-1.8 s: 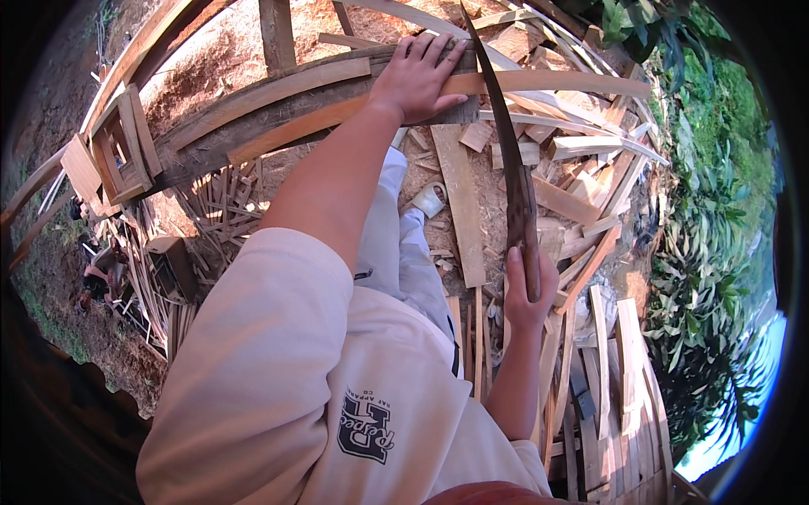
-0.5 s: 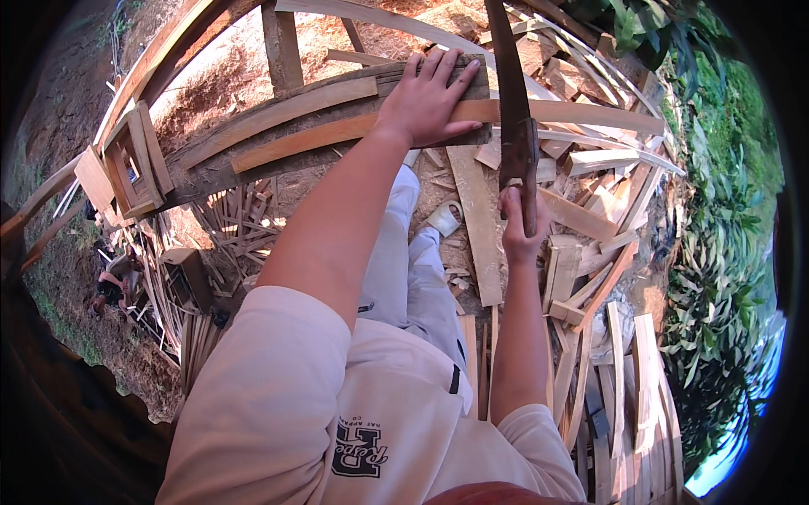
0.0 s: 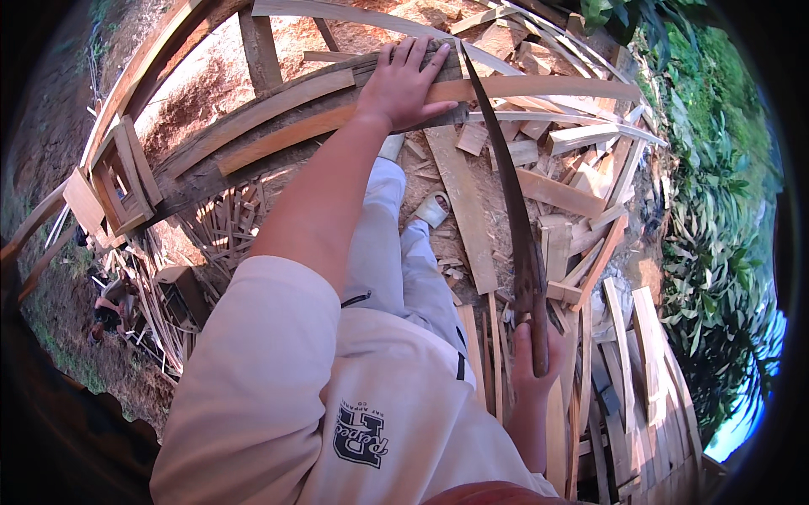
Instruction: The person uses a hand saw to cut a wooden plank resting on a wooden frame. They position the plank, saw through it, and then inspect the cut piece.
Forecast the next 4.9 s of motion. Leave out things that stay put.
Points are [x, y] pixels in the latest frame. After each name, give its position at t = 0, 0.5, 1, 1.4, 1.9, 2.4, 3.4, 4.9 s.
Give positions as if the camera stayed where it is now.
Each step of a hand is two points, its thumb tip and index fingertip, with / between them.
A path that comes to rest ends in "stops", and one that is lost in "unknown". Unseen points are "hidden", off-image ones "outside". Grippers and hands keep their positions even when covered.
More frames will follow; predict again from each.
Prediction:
hand saw with wooden handle: [520, 221] [514, 168] [483, 79] [495, 104] [513, 214] [520, 249] [523, 250] [483, 98]
right hand: [524, 324]/[522, 336] [535, 252]/[533, 273] [492, 147]/[493, 162] [501, 176]/[499, 186] [518, 313]/[515, 313] [522, 359]/[520, 364] [529, 377]/[524, 387] [490, 156]/[491, 171]

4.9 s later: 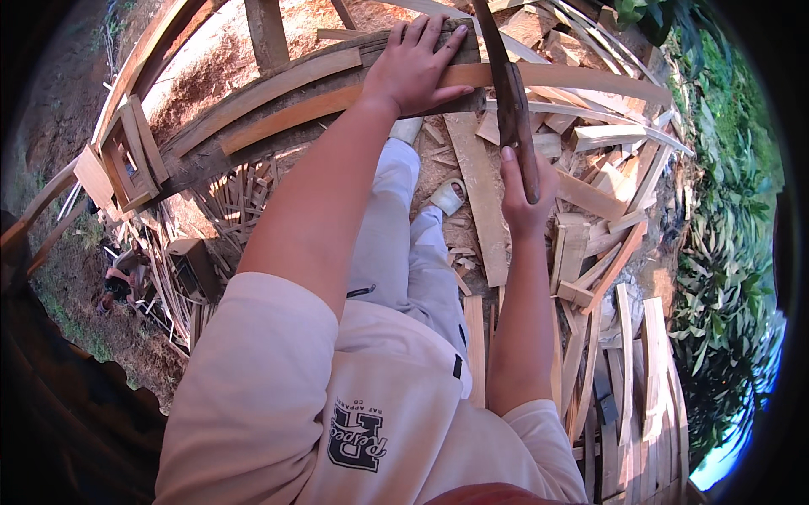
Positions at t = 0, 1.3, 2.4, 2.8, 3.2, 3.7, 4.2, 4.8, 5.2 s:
hand saw with wooden handle: [503, 86] [501, 59] [534, 192] [510, 77] [508, 92] [517, 109] [539, 202] [512, 117] [533, 259]
left hand: [468, 84]/[463, 27] [475, 95]/[481, 48] [472, 88]/[485, 44] [472, 91]/[484, 48] [472, 91]/[482, 44] [474, 90]/[485, 43] [473, 89]/[487, 46] [471, 89]/[483, 46] [465, 86]/[478, 42]
right hand: [507, 150]/[507, 166] [513, 138]/[512, 155] [540, 308]/[537, 321] [522, 137]/[521, 155] [507, 160]/[504, 173] [525, 184]/[522, 196] [540, 310]/[535, 326] [525, 191]/[525, 207] [518, 319]/[514, 329]

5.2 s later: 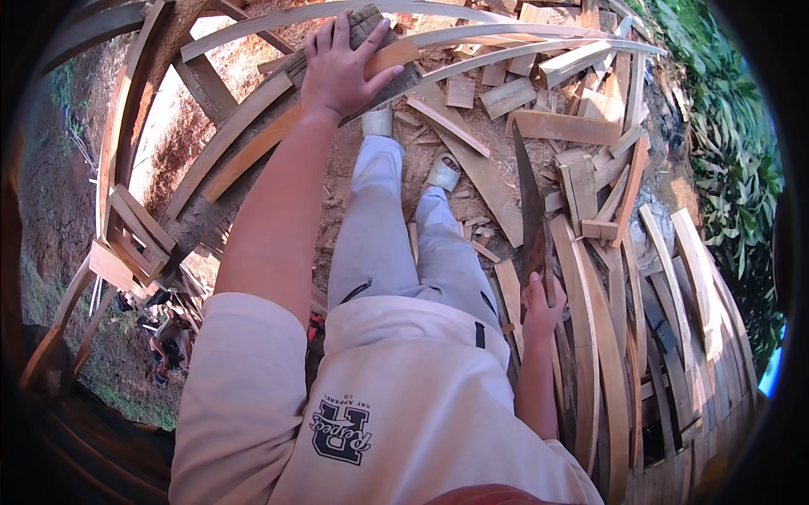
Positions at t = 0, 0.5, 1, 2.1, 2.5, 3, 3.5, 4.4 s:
hand saw with wooden handle: [531, 208] [510, 242] [484, 284] hidden hidden hidden hidden hidden
long orange-brown wooden plank: [297, 114] [289, 100] [289, 100] [289, 100] [289, 100] [266, 131] [216, 152] [217, 147]
short pale sawn wood piece: [449, 126] [449, 126] [449, 126] [408, 168] [317, 108] [314, 126] [242, 159] [234, 153]
left hand: [399, 66]/[392, 21] [387, 71]/[374, 20] [462, 125]/[466, 118] [360, 189]/[355, 178] [279, 130]/[274, 124] [255, 150]/[254, 146] [211, 179]/[208, 170] [212, 171]/[209, 163]
right hand: [534, 273]/[533, 284] [519, 272]/[517, 285] [481, 322]/[480, 328] [539, 282]/[535, 283] [563, 243]/[560, 244] [495, 245]/[495, 250] [479, 260]/[478, 265] [483, 268]/[481, 275]

